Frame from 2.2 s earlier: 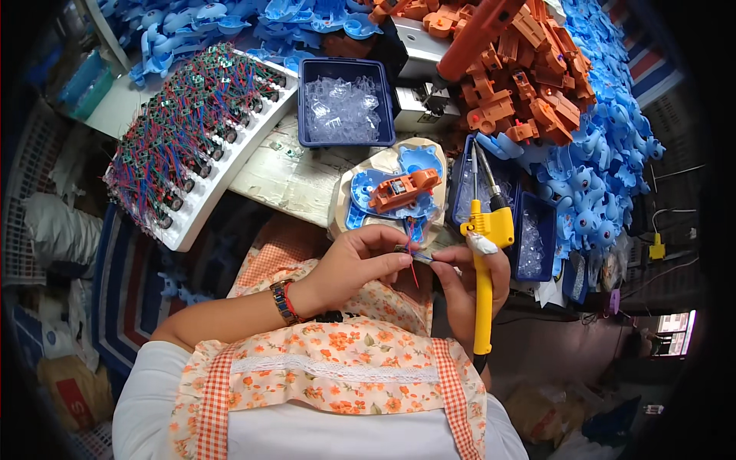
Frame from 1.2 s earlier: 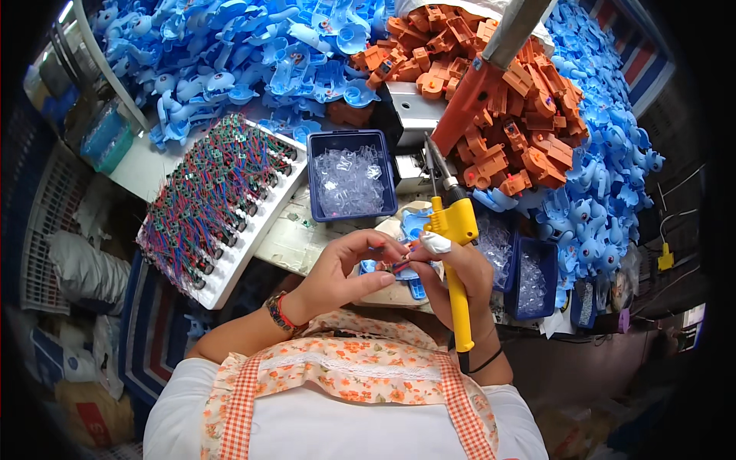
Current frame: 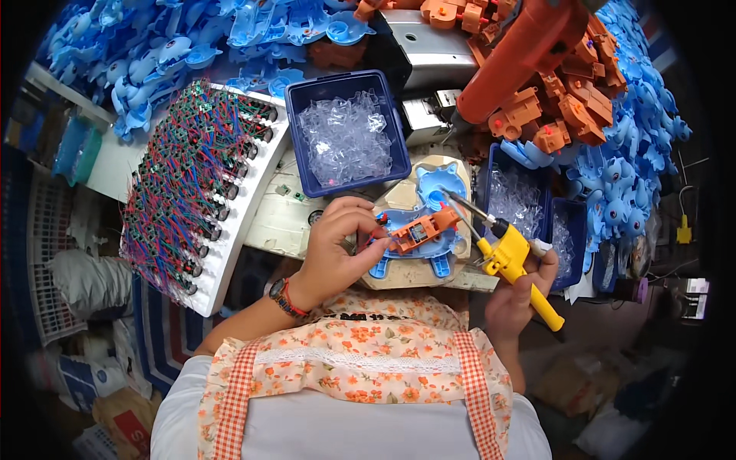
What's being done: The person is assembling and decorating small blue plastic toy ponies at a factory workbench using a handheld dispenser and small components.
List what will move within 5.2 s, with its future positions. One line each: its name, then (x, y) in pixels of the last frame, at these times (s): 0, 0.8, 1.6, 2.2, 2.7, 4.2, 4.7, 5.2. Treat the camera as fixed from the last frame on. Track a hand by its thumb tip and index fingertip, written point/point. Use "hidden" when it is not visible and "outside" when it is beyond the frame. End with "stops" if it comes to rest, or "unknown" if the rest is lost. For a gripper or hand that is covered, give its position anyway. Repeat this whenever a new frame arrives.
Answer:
yellow soldering gun: (508, 255) (446, 312) (442, 310) (441, 309) (443, 311) (517, 297) (480, 290) (474, 283)
wired circuit board with speaker: (374, 233) (379, 244) (382, 247) (382, 248) (383, 248) (377, 242) (380, 230) (382, 232)
left hand: (383, 243)/(375, 236) (389, 245)/(381, 242) (394, 247)/(388, 244) (395, 248)/(388, 244) (394, 246)/(386, 244) (393, 244)/(389, 240) (400, 230)/(392, 226) (397, 229)/(391, 224)
right hand: (525, 286)/(540, 243) (431, 331)/(462, 324) (426, 334)/(457, 324) (426, 333)/(455, 324) (425, 337)/(455, 326) (545, 316)/(557, 282) (487, 310)/(515, 289) (480, 300)/(507, 283)

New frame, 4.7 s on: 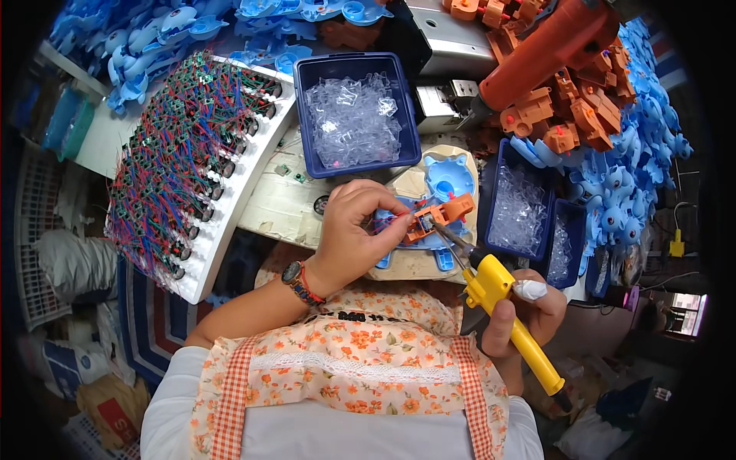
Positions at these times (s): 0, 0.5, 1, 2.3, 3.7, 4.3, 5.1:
yellow soldering gun: (490, 285) (484, 278) (484, 276) (513, 281) (495, 293) (486, 289) (486, 292)
wired circuit board with speaker: (385, 219) (386, 220) hidden (332, 206) hidden hidden hidden
right hand: (497, 306)/(524, 286) (490, 295)/(518, 279) (491, 292)/(520, 277) (521, 296)/(548, 281) (493, 311)/(524, 294) (481, 306)/(515, 290) (480, 310)/(513, 297)

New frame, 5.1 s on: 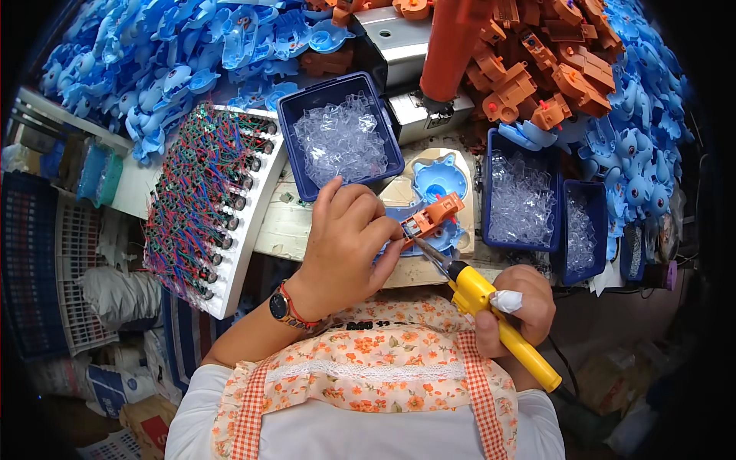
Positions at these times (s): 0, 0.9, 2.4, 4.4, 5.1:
right hand: (470, 311)/(501, 296) (469, 308)/(501, 294) (486, 317)/(519, 297) (478, 315)/(510, 296) (470, 312)/(506, 298)

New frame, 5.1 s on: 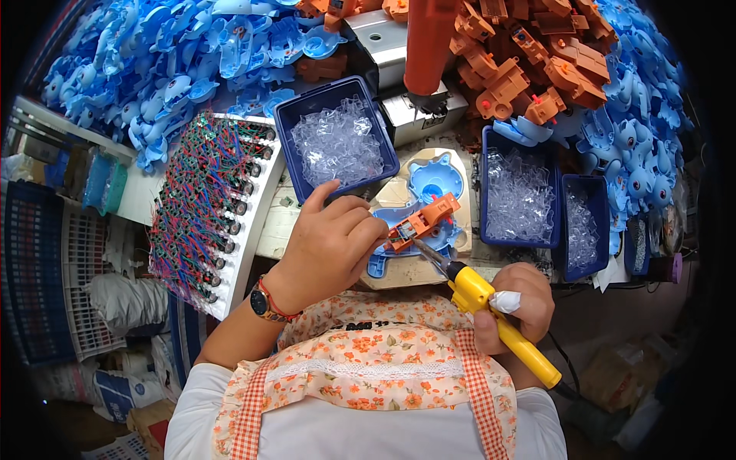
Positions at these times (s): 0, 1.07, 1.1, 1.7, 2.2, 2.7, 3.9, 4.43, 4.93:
yellow soldering gun: (471, 292) (470, 290) (470, 289) (485, 285) (519, 285) (544, 280) (493, 288) (484, 297) (481, 298)
orange plastic gearbox: (422, 222) (422, 222) (422, 222) (422, 222) (422, 222) (432, 208) (421, 212) stops
wired circuit board with speaker: hidden hidden hidden (375, 234) (362, 215) (329, 230) stops
left hand: (379, 239)/(378, 233) (379, 242)/(379, 234) (379, 242)/(379, 234) (372, 243)/(378, 233) (338, 240)/(352, 224) (414, 244)/(422, 238) (406, 249)/(404, 243) stops
right hand: (466, 310)/(501, 296) (467, 312)/(502, 295) (467, 312)/(502, 295) (483, 310)/(518, 293) (521, 301)/(551, 283) (543, 287)/(568, 276) (491, 306)/(518, 290) (461, 333)/(509, 306) (466, 335)/(507, 308)

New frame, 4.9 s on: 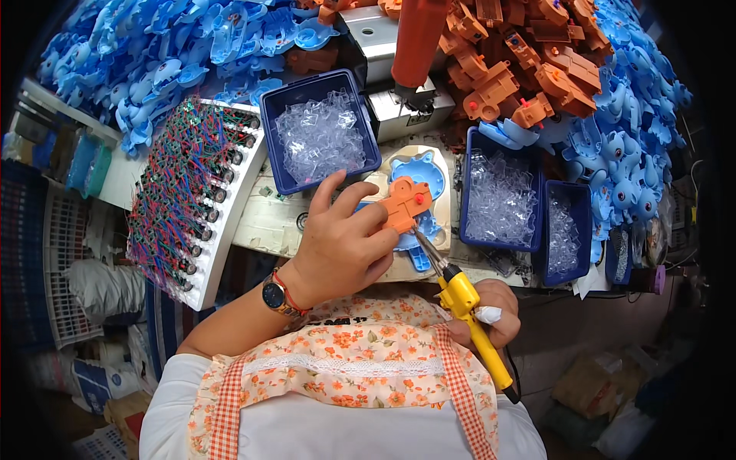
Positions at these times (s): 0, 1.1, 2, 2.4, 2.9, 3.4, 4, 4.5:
yellow soldering gun: (459, 296) (468, 296) (627, 303) (628, 269) (621, 269) stops
orange plastic gearbox: (400, 205) hidden (396, 212) (396, 212) (396, 212) (389, 222) (351, 277) (385, 273)
wired circuit board with speaker: (307, 221) (307, 221) hidden hidden hidden (346, 210) (325, 232) (322, 211)
right hand: (443, 334)/(485, 309) (449, 340)/(490, 300) (635, 305)/(641, 304) (633, 261)/(637, 269) (613, 281)/(605, 287) (428, 216)/(396, 196) (414, 270)/(380, 284) (420, 280)/(394, 286)

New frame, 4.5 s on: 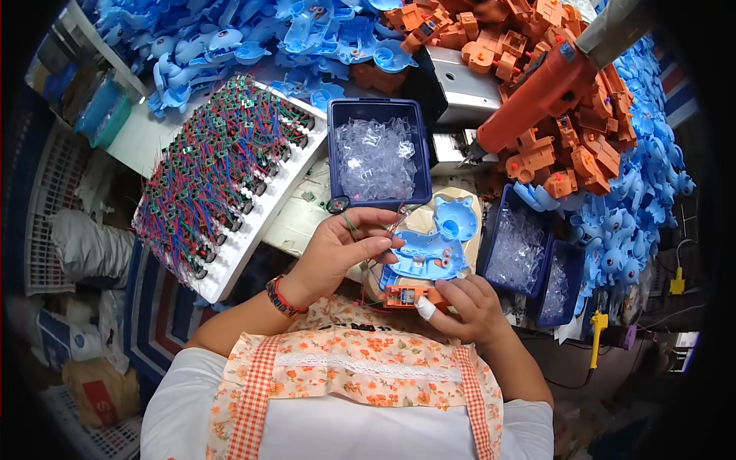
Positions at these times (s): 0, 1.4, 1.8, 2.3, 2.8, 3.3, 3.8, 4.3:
orange plastic gearbox: (414, 297) (421, 289) (421, 289) (421, 289) (421, 289) (421, 289) (408, 286) (424, 273)
wired circuit board with speaker: (368, 230) (393, 237) (390, 228) (396, 231) (403, 240) (412, 245) (412, 227) (410, 213)
left hand: (385, 238)/(393, 215) (403, 233)/(407, 230) (403, 238)/(407, 235) (408, 234)/(409, 234) (406, 257)/(415, 230) (410, 255)/(418, 233) (414, 238)/(411, 229) (419, 220)/(417, 217)
right hand: (437, 307)/(419, 309) (430, 266)/(432, 258) (437, 249)/(434, 243) (432, 259)/(425, 252) (430, 254)/(426, 247) (432, 256)/(427, 247) (423, 310)/(424, 286) (447, 290)/(437, 270)

